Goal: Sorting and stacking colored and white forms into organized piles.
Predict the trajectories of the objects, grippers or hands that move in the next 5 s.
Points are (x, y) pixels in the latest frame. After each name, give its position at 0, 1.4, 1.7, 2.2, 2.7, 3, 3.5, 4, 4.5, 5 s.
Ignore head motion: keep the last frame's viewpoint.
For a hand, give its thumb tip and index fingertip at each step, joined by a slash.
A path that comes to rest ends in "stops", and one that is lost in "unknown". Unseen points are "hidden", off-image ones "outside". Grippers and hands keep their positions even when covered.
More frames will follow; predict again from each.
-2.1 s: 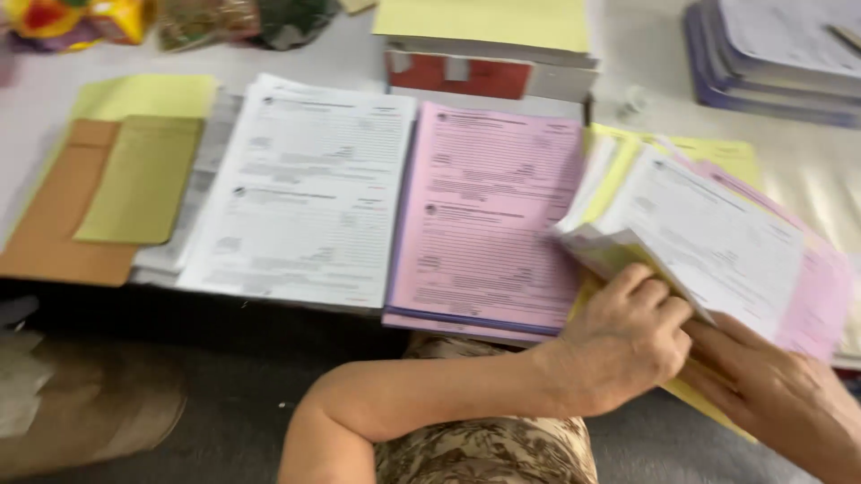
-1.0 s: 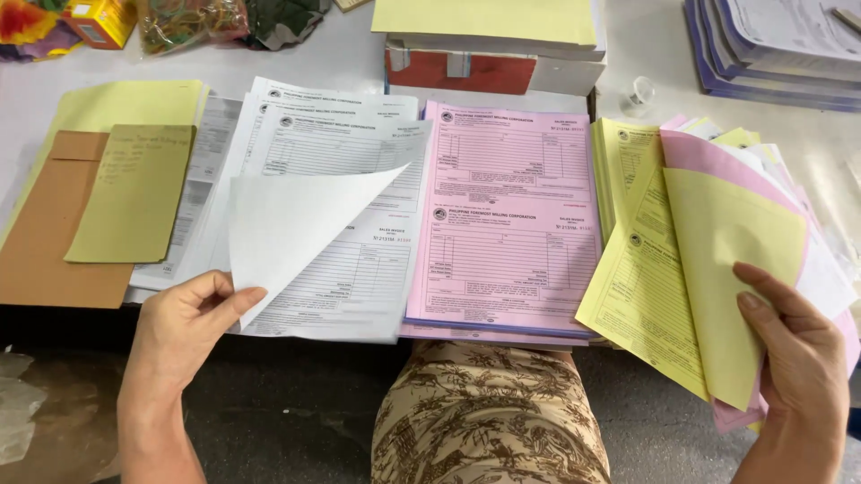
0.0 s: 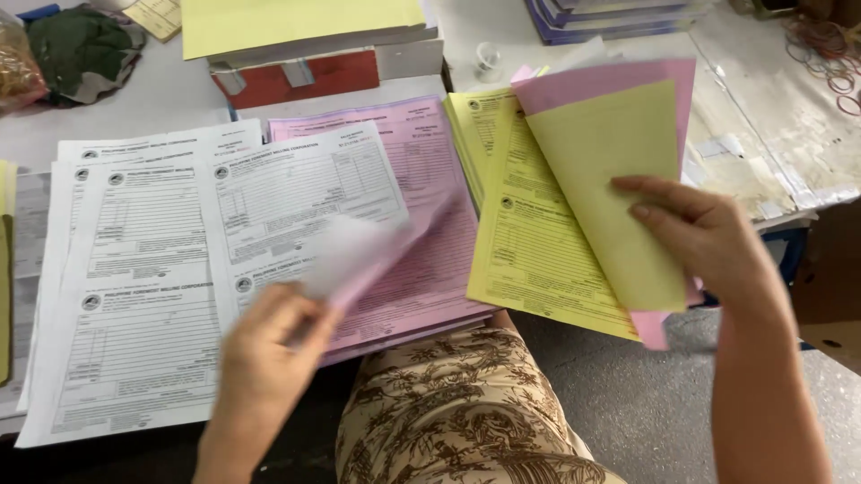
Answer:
bundle of collated white, pink and yellow forms: (612, 188) (480, 44) (581, 179) (544, 129) (496, 141) (790, 72) (696, 113) stops
thin bundle of white, pink and yellow forms: hidden hidden hidden hidden hidden hidden hidden (197, 273) (259, 75) (435, 214)
left hand: (333, 317)/(327, 318) (339, 119)/(234, 29) (410, 197)/(396, 163) (385, 157)/(332, 90) (377, 186)/(242, 53) (202, 298)/(170, 266) (73, 376)/(40, 358) (61, 442)/(40, 432) (188, 401)/(181, 374) (157, 395)/(153, 379)
right hand: (642, 207)/(622, 190) (731, 70)/outside (690, 154)/(696, 108) (717, 149)/(743, 106) (626, 157)/(632, 124) (797, 137)/(809, 119) unknown

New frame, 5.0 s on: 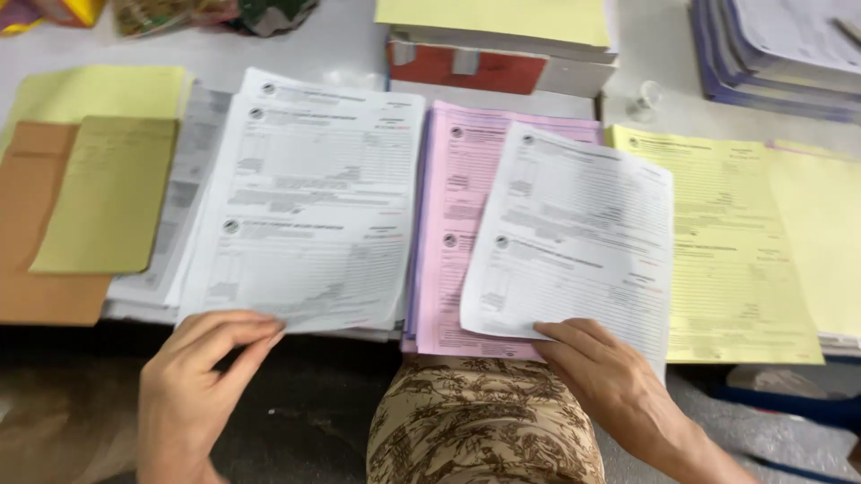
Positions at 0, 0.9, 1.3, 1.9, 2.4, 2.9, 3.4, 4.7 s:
thin bundle of white, pink and yellow forms: (572, 242) (788, 159) (758, 256) (702, 249) (580, 186) (538, 219) (692, 135) (718, 153)
white printed form: (307, 215) (373, 207) (470, 240) (463, 240) (426, 282) (399, 276) hidden hidden
left hand: (273, 337)/(272, 321) (417, 316)/(435, 302) (491, 350)/(494, 335) (490, 362)/(486, 338) (493, 366)/(497, 340) (472, 356)/(482, 334) (264, 360)/(259, 290) (225, 342)/(228, 321)
right hand: (549, 367)/(542, 340) (762, 270)/(787, 248) (726, 376)/(732, 353) (759, 338)/(766, 347) (553, 321)/(545, 288) (499, 381)/(523, 335) (810, 193)/outside (776, 233)/(757, 212)

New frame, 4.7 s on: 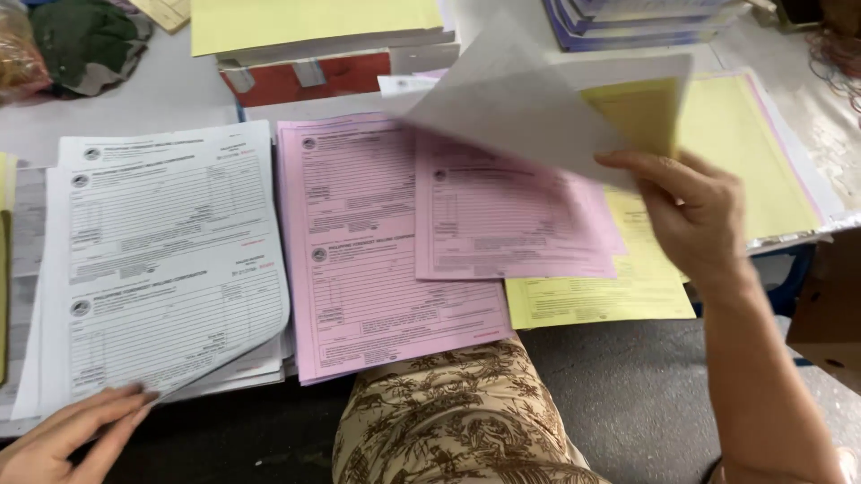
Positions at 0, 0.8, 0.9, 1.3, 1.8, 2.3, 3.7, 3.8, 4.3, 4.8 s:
thin bundle of white, pink and yellow forms: (558, 114) (532, 158) (561, 151) (615, 215) (656, 170) (614, 173) stops
pink printed form: (511, 202) (494, 225) (500, 210) (400, 217) (404, 238) (412, 237) (412, 237) (412, 237) (412, 237) (470, 246)
white printed form: (168, 276) (179, 298) (179, 298) (179, 298) (179, 298) (136, 299) (115, 231) (113, 225) (370, 262) (356, 243)
left hand: (145, 426)/(145, 403) (415, 311)/(423, 270) (481, 292)/(490, 237) (397, 347)/(384, 294) (372, 378)/(361, 325) (159, 433)/(153, 394) unknown
right hand: (629, 178)/(606, 163) (566, 241)/(571, 226) (619, 206)/(628, 186) (626, 303)/(604, 268) (698, 247)/(705, 231) (650, 261)/(656, 244) (643, 246)/(649, 228) stops

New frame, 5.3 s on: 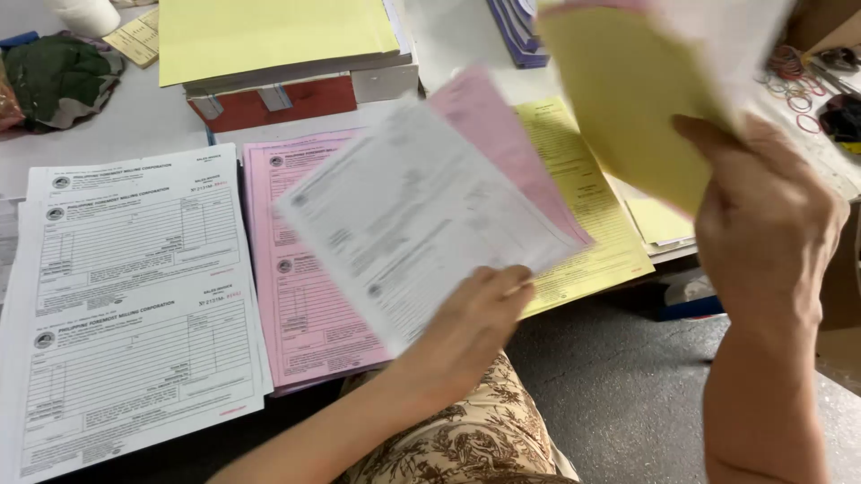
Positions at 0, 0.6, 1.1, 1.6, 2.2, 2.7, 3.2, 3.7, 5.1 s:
thin bundle of white, pink and yellow forms: (646, 87) (507, 172) (487, 173) (390, 79) (266, 195) (247, 224) (192, 221) (213, 241) (686, 177)
white printed form: (417, 229) (440, 246) hidden hidden hidden hidden hidden hidden hidden
left hand: (498, 314)/(525, 291) (547, 287)/(552, 278) (551, 227)/(553, 220) (223, 209)/outside (154, 287)/(89, 225) (114, 275)/(18, 238) (118, 288)/(26, 246) (79, 301)/outside (360, 338)/(363, 315)
right hand: (708, 163)/(681, 143) (601, 236)/(575, 211) (588, 219)/(588, 191) (650, 85)/(743, 3) (464, 190)/(481, 150) (423, 160)/(440, 110) (428, 164)/(442, 157) (411, 170)/(426, 123) (745, 225)/(755, 225)

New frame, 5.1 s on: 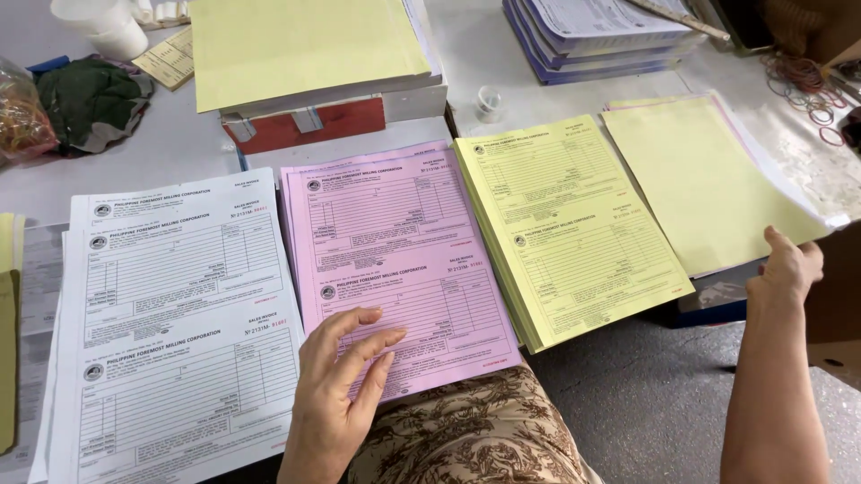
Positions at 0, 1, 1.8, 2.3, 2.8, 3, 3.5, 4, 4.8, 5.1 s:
bundle of collated white, pink and yellow forms: (713, 188) (713, 188) (701, 152) (710, 147) (723, 130) (719, 128) (854, 109) (489, 272) (437, 317) (365, 243)
thin bundle of white, pink and yellow forms: (706, 181) (681, 167) hidden hidden hidden hidden hidden hidden hidden hidden
left hand: (394, 361)/(398, 338) (398, 365)/(402, 340) (403, 366)/(406, 343) (406, 368)/(410, 343) (402, 366)/(407, 342) (404, 369)/(408, 342) (405, 372)/(409, 325) (318, 210)/(383, 226) (297, 353)/(249, 307) (268, 334)/(167, 255)
right hand: (769, 230)/(779, 229) (753, 220)/(757, 225) (777, 211)/(771, 221) (780, 193)/(764, 204) (736, 171)/(724, 174) (711, 174)/(726, 160) (841, 221)/outside (610, 236)/(599, 198) (606, 253)/(609, 195) (564, 224)/(576, 170)

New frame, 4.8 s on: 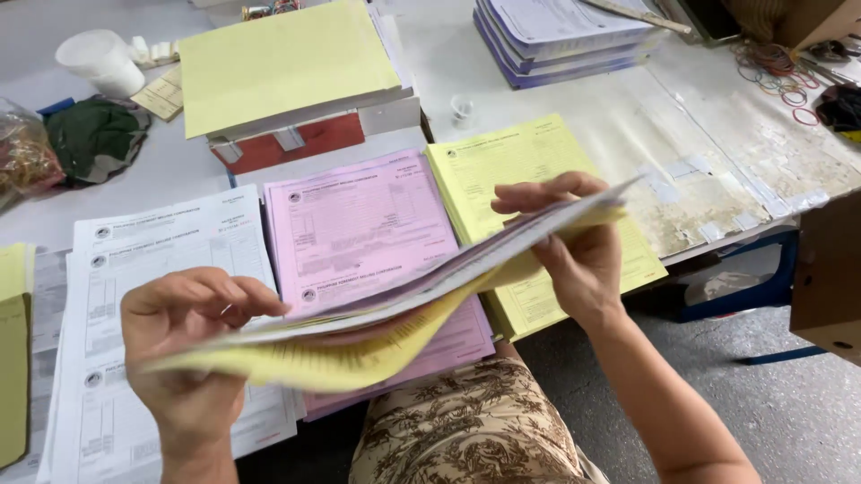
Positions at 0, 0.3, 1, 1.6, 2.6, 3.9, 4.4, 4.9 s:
bundle of collated white, pink and yellow forms: (397, 307) (329, 242) (270, 253) (364, 272) (312, 287) (333, 257) (325, 296) (309, 224)
left hand: (254, 337)/(210, 297) (228, 321)/(133, 252) (142, 341)/outside (271, 264)/(245, 246) (147, 364)/(77, 328) (228, 275)/(224, 233) (268, 292)/(246, 252) (143, 330)/(163, 309)
right hand: (544, 237)/(545, 184) (503, 212)/(514, 163) (448, 208)/(460, 150) (401, 216)/(406, 196) (468, 208)/(468, 159) (408, 224)/(407, 188) (420, 291)/(360, 275) (459, 213)/(448, 213)

